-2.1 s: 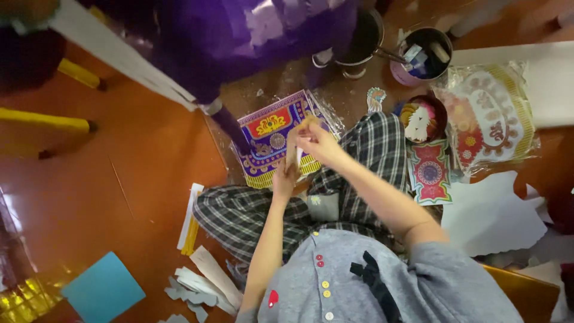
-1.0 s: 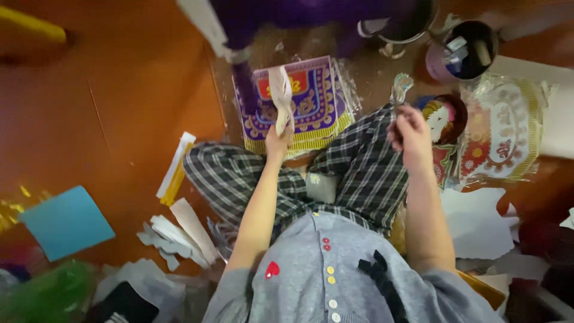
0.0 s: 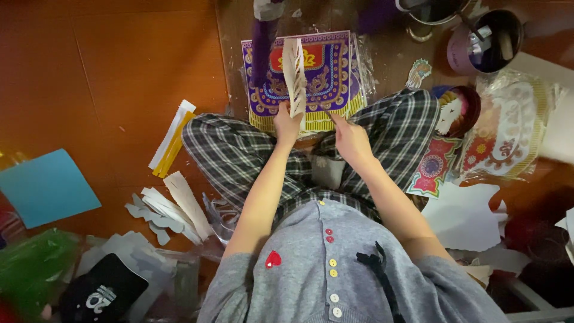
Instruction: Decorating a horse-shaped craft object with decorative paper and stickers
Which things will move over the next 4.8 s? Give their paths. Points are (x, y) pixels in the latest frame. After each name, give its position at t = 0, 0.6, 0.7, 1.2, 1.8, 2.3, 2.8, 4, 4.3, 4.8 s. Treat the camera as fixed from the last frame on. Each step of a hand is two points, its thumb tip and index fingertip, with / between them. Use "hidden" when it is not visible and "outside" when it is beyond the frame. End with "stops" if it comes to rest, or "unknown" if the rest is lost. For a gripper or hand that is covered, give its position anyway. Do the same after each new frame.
thin glue brush: (327, 113) (331, 74) (330, 81) (319, 135) (307, 108) (302, 75) (299, 110) (469, 30) stops
left hand: (304, 114)/(292, 105) (303, 114)/(293, 109) (305, 115)/(295, 109) (302, 110)/(296, 111) (311, 118)/(295, 107) (291, 111)/(290, 111) (293, 111)/(294, 107) (295, 98)/(298, 96) (276, 90)/(289, 94) (278, 98)/(290, 97)
right hand: (338, 128)/(332, 115) (341, 94)/(334, 77) (340, 99)/(332, 84) (343, 162)/(335, 150) (326, 131)/(320, 119) (325, 108)/(318, 88) (320, 136)/(312, 121) (297, 107)/(298, 103) (306, 74)/(308, 69) (301, 106)/(306, 101)

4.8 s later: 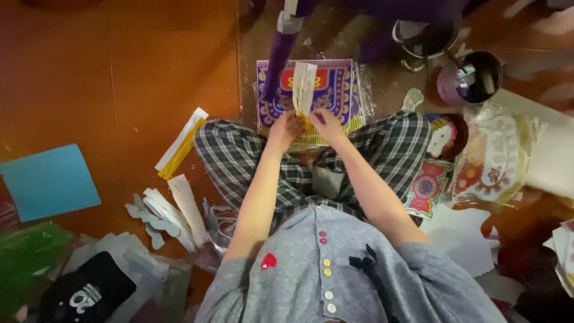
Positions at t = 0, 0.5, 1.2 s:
yellow fringed paper strip with white back: (304, 92) (311, 87) (371, 91)
left hand: (287, 110)/(297, 111) (286, 114)/(289, 114) (289, 89)/(299, 71)
right hand: (308, 118)/(312, 115) (321, 105)/(324, 104) (433, 91)/(442, 80)

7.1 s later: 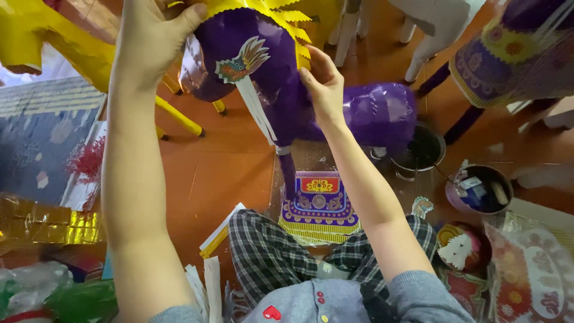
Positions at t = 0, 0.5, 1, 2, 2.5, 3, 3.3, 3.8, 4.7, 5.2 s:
yellow fringed paper strip with white back: (278, 13) (291, 28) hidden hidden hidden hidden hidden hidden hidden hidden
grey scalloped paper cutout: hidden hidden hidden (189, 301) (170, 292) (232, 250) (248, 243) (254, 252) (323, 217) (329, 176)
grey scalloped paper cutout: hidden hidden hidden hidden hidden hidden hidden (267, 261) outside outside
right hand: (299, 69)/(308, 47) (302, 73)/(310, 57) (343, 116)/(348, 106) (372, 230)/(371, 234) (362, 233)/(362, 238) (261, 266)/(261, 263) (265, 271)/(267, 268) (269, 269)/(280, 261) (328, 229)/(330, 225) (331, 209)/(332, 206)

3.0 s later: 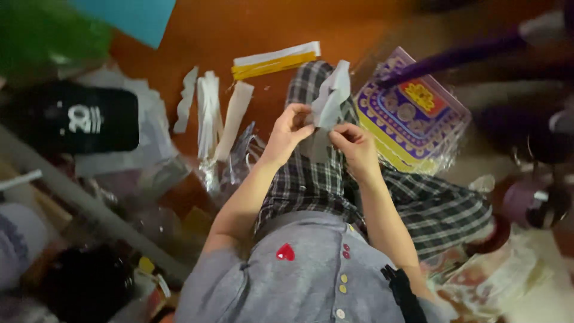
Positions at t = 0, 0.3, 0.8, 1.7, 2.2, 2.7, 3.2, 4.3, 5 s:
purple patterned saddle paper: (410, 109) (410, 109) (410, 109) (410, 109) (410, 109) (410, 109) (410, 109) (437, 124) (542, 173)
grey scalloped paper cutout: (330, 99) (359, 105) (356, 121) (422, 132) (452, 93) (446, 103) (451, 110) outside outside
grey scalloped paper cutout: hidden hidden (301, 119) (165, 120) stops
left hand: (315, 129)/(310, 110) (339, 133)/(335, 117) (314, 125)/(316, 120) (409, 111)/(405, 104) (423, 92)/(440, 77) (410, 105)/(429, 93) (411, 113)/(436, 97) (444, 109)/(486, 90) (489, 120)/(491, 118)
right hand: (331, 133)/(333, 130) (331, 141)/(337, 139) (335, 141)/(350, 141) (402, 138)/(403, 134) (401, 115)/(402, 112) (405, 115)/(413, 121) (375, 141)/(395, 127) (448, 115)/(465, 109) outside

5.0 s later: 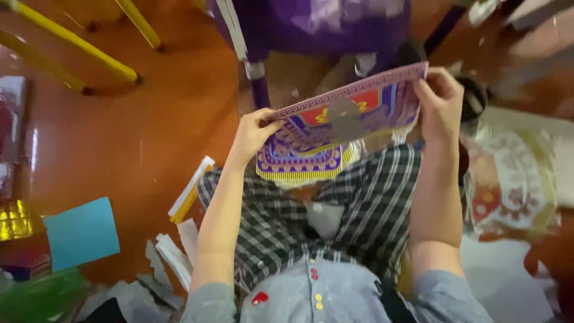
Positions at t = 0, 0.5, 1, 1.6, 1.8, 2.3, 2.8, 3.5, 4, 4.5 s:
purple paper horse: (300, 22) (300, 22) (300, 22) (300, 22) (300, 22) (300, 22) (300, 22) (300, 22) (286, 2) (292, 3)
purple patterned saddle paper: (345, 117) (333, 80) (324, 67) (324, 64) (320, 64) (327, 62) (326, 61) (317, 59) stops
left hand: (285, 122)/(285, 120) (270, 57)/(269, 61) (264, 53)/(256, 63) (268, 50)/(261, 62) (314, 43)/(310, 47) (360, 3)/outside (354, 3)/outside (278, 45)/(246, 21) (269, 41)/outside (272, 38)/outside
right hand: (412, 78)/(413, 78) (404, 43)/(403, 48) (393, 34)/(396, 39) (390, 31)/(393, 38) (388, 32)/(391, 39) (392, 27)/(397, 37) (398, 24)/(405, 27) (360, 28)/(370, 1) (287, 39)/outside (313, 20)/outside

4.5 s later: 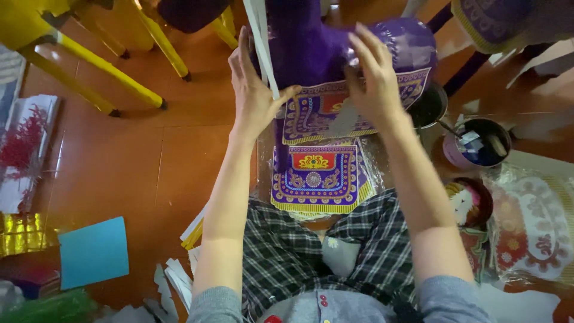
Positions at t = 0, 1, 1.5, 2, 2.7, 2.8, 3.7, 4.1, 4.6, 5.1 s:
purple paper horse: (323, 52) (334, 50) (366, 42) (343, 68) (299, 87) (302, 83) (318, 77) (315, 68) stops
thin glue brush: (448, 129) (448, 129) (448, 129) (448, 129) (448, 129) (448, 129) (429, 125) (402, 144) (427, 27) (393, 40)
left hand: (302, 86)/(241, 33) (275, 142)/(243, 115) (305, 161)/(295, 147) (254, 147)/(257, 146) (281, 151)/(272, 140) (281, 151)/(273, 140) (285, 153)/(272, 143) (280, 149)/(267, 137) (278, 143)/(267, 136) (278, 142)/(268, 136)
right hand: (345, 74)/(345, 39) (337, 171)/(335, 164) (255, 134)/(264, 114) (268, 87)/(282, 88) (348, 102)/(357, 74) (353, 98)/(361, 74) (426, 139)/(426, 134) (404, 148)/(399, 146) (416, 97)/(411, 76) (395, 88)/(397, 63)

